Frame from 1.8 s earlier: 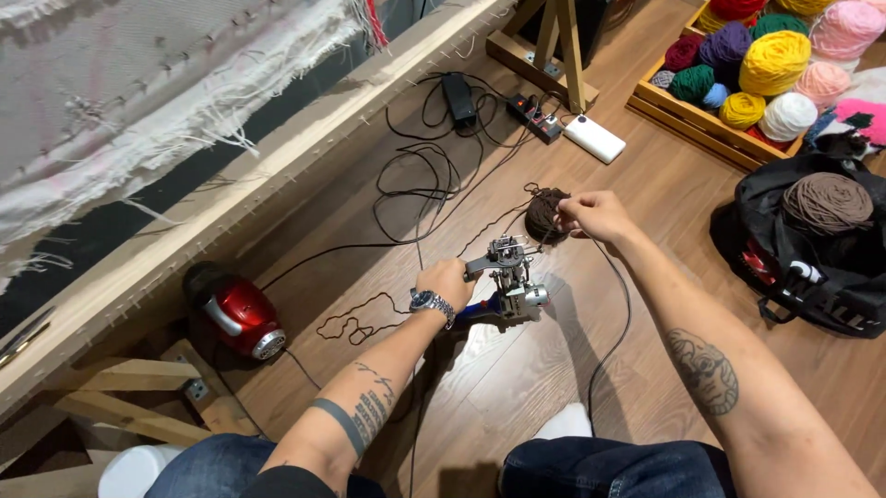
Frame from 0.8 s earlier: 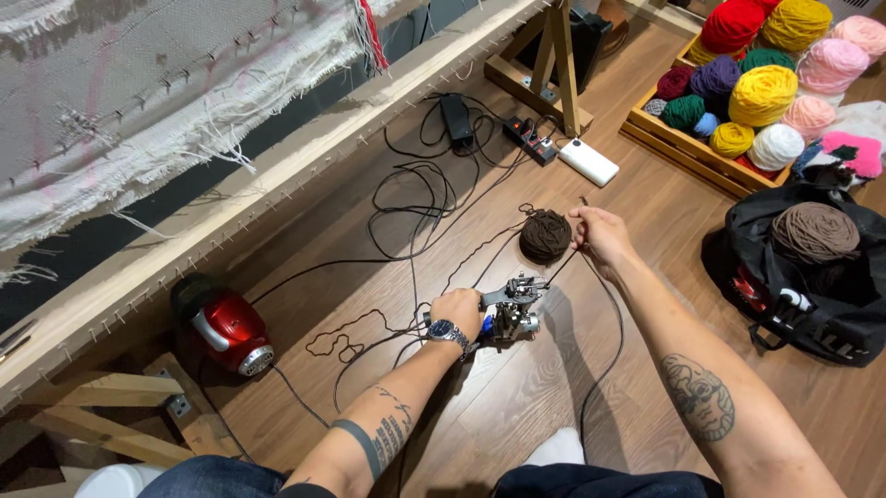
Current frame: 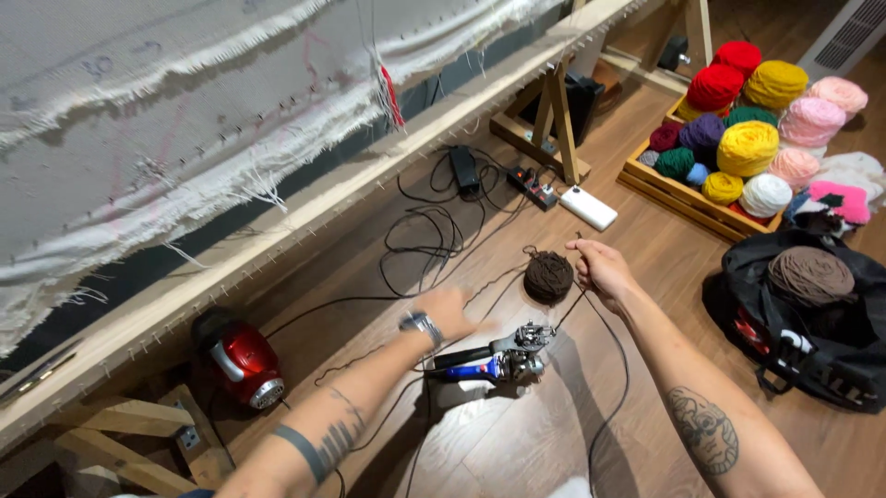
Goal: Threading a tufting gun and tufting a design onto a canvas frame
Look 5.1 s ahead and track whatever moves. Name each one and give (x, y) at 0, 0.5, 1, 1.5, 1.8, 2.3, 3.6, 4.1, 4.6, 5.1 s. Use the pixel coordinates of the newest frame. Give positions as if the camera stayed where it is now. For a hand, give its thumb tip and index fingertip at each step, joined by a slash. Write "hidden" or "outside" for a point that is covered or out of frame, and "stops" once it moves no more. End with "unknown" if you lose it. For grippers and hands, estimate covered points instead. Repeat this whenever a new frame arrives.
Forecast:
dark brown yarn strand: (576, 300) (584, 266) (592, 289) (572, 326) (562, 325) (546, 326) (544, 326) (564, 323) stops
left hand: (493, 322)/(468, 300) outside (454, 8)/(458, 12) (504, 325)/(512, 319) (515, 327)/(521, 323) (519, 330)/(521, 324) (538, 329)/(540, 322) (558, 326)/(558, 320) (565, 331)/(566, 330) (563, 324)/(562, 322)
right hand: (580, 242)/(569, 244) (583, 206)/(571, 208) (590, 225)/(577, 226) (559, 296)/(561, 283) (555, 317)/(553, 310) (545, 330)/(542, 322) (547, 331)/(543, 320) (570, 328)/(566, 322) (567, 335)/(566, 327) (574, 328)/(563, 320)

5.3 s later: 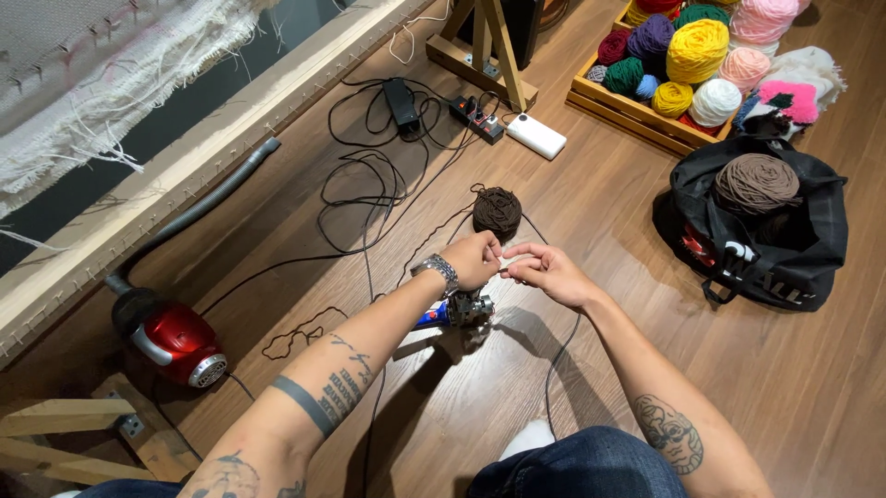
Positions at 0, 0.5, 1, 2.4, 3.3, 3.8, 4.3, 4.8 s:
left hand: (497, 269)/(497, 260) (504, 273)/(499, 272) (497, 254)/(491, 257) (447, 284)/(450, 279) (454, 285)/(462, 266) (450, 280)/(461, 265) (452, 282)/(460, 265) (428, 278)/(432, 274)
right hand: (510, 273)/(500, 253) (508, 273)/(505, 259) (501, 267)/(499, 253) (500, 269)/(500, 253) (503, 270)/(502, 251) (502, 267)/(503, 248) (502, 272)/(503, 252) (498, 289)/(494, 264)

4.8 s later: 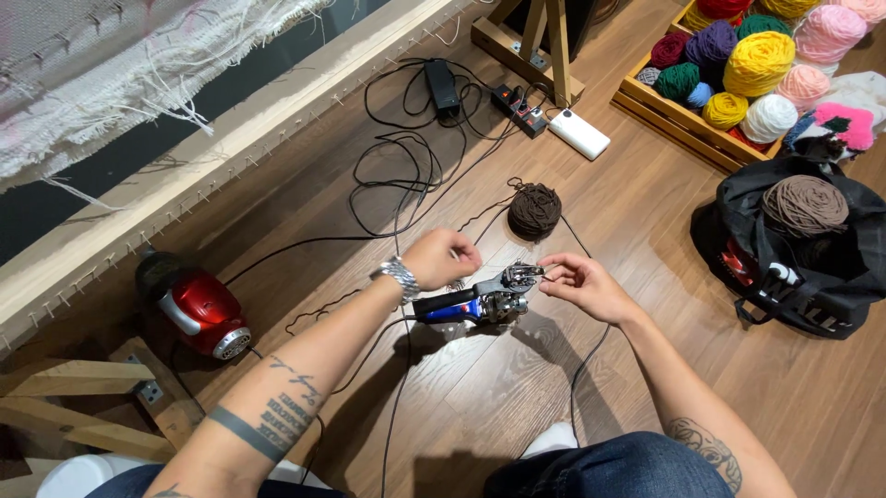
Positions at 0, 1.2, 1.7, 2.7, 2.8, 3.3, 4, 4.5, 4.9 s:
tufting gun with blue handle: (497, 300) (497, 300) (497, 300) (497, 300) (497, 300) (497, 300) (497, 300) (495, 303) (478, 305)
dark brown yarn strand: (540, 271) (449, 239) (449, 239) (449, 239) (449, 239) (449, 239) (449, 239) (449, 239) (432, 270)
wire threader with red tassel: hidden hidden (270, 227) outside outside outside (286, 27) stops
left hand: (478, 271)/(481, 268) (295, 167)/(302, 156) (203, 98)/(192, 68) (221, 83)/(231, 81) (231, 94)/(248, 97) (272, 125)/(288, 134) (409, 265)/(409, 223) (469, 312)/(454, 302) (403, 284)/(387, 288)
right hand: (544, 289)/(541, 263) (327, 148)/(314, 134) (211, 91)/(206, 83) outside outside outside outside (628, 164)/(633, 159) (609, 253)/(606, 236)

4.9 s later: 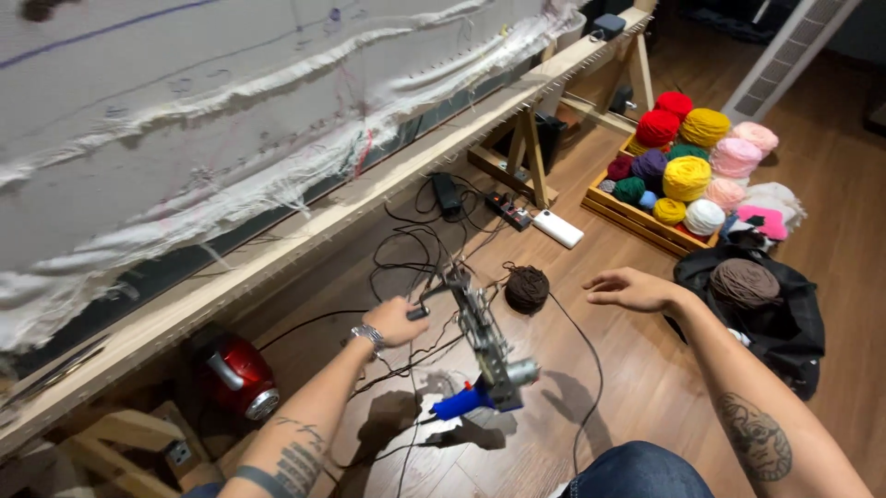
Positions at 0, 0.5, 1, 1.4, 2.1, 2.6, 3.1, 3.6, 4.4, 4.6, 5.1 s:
tufting gun with blue handle: (487, 353) (474, 214) (405, 160) (403, 164) (401, 165) (397, 159) (392, 154) (393, 154) (354, 169) (314, 163) (214, 124)
dark brown yarn strand: (446, 329) (387, 301) (345, 283) (341, 284) (346, 281) (347, 269) (338, 283) (334, 290) (305, 284) (290, 291) (233, 280)
left hand: (431, 326)/(417, 333) (361, 261)/(351, 279) (318, 222)/(297, 239) (296, 218)/(287, 205) (309, 237)/(317, 235) (304, 228)/(309, 224) (305, 243)/(311, 245) (299, 248)/(302, 246) (256, 232)/(243, 210) (221, 233)/(226, 215) (122, 186)/(156, 183)
right hand: (584, 297)/(582, 289) (597, 224)/(489, 246) (430, 212)/(447, 205) (460, 200)/(468, 196) (427, 193)/(438, 213) (434, 189)/(438, 205) (421, 177)/(421, 192) (423, 196)/(424, 184) (393, 224)/(391, 233) (347, 246)/(358, 247) (234, 244)/(240, 215)

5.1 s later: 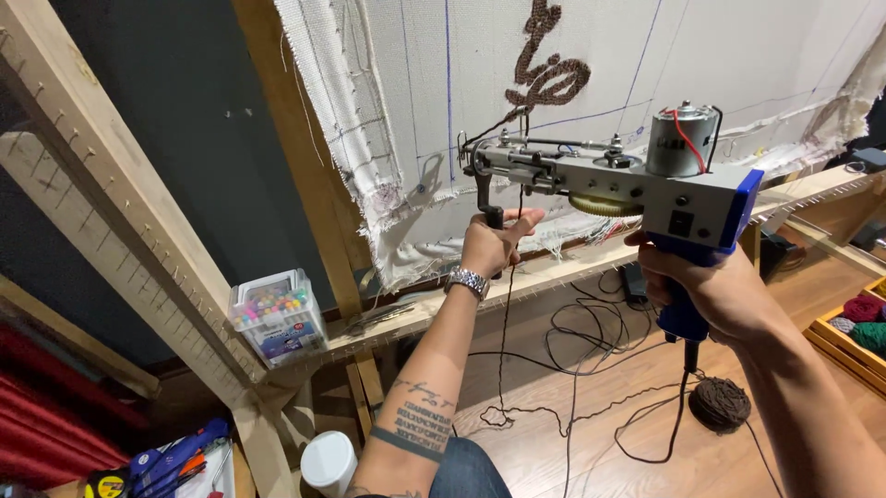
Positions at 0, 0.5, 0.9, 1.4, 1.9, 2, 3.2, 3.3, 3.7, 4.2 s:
tufting gun with blue handle: (634, 190) (626, 190) (623, 192) (623, 193) (621, 191) (615, 190) (552, 203) (550, 204) (548, 203) (557, 205)
dark brown yarn strand: (509, 290) (504, 294) (501, 291) (502, 291) (501, 290) (499, 289) (478, 266) stops
left hand: (540, 212)/(536, 214) (533, 213)/(529, 217) (528, 211)/(524, 215) (528, 210)/(521, 214) (527, 211)/(522, 213) (525, 210)/(519, 213) (494, 202)/(484, 201) (491, 201)/(481, 200) (494, 196)/(484, 197) (500, 198)/(490, 195)
right hand: (638, 257)/(633, 242) (629, 257)/(624, 245) (625, 259)/(621, 246) (625, 258)/(621, 246) (622, 259)/(619, 244) (617, 259)/(613, 244) (537, 258)/(535, 261) (536, 256)/(532, 261) (530, 252)/(526, 270) (542, 236)/(545, 259)

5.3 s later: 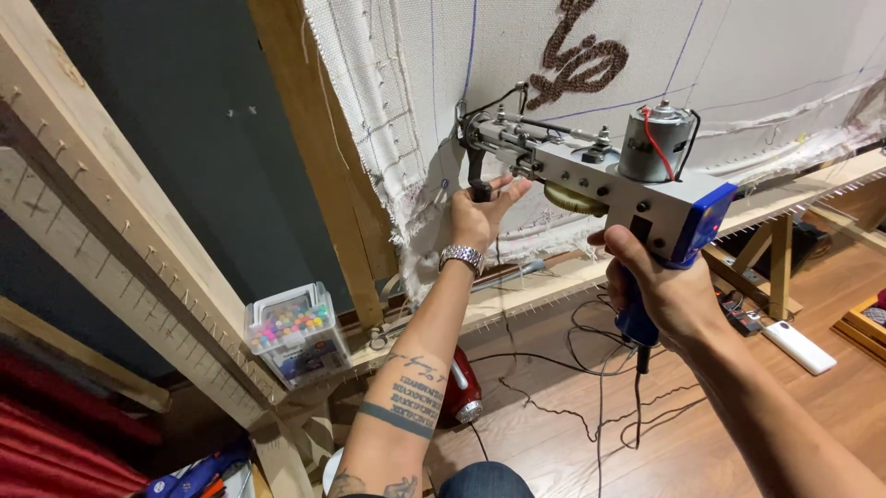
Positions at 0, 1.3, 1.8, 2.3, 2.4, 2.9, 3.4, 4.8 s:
tufting gun with blue handle: (612, 188) (618, 173) (618, 172) (628, 158) (631, 155) (635, 142) (638, 125) (658, 86)
dark brown yarn strand: (500, 270) (511, 251) (514, 248) (534, 155) (562, 232) (565, 223) (551, 209) (631, 139)
left hand: (536, 193)/(518, 187) (532, 178)/(520, 174) (533, 177)/(520, 176) (528, 164)/(520, 163) (502, 160)/(520, 156) (536, 158)/(525, 153) (524, 134)/(526, 135) (514, 120)/(526, 108)
right hand: (607, 224)/(608, 253) (618, 215)/(595, 234) (619, 214)/(607, 241) (628, 201)/(611, 234) (631, 196)/(612, 229) (636, 183)/(616, 218) (640, 166)/(623, 200) (662, 123)/(641, 167)

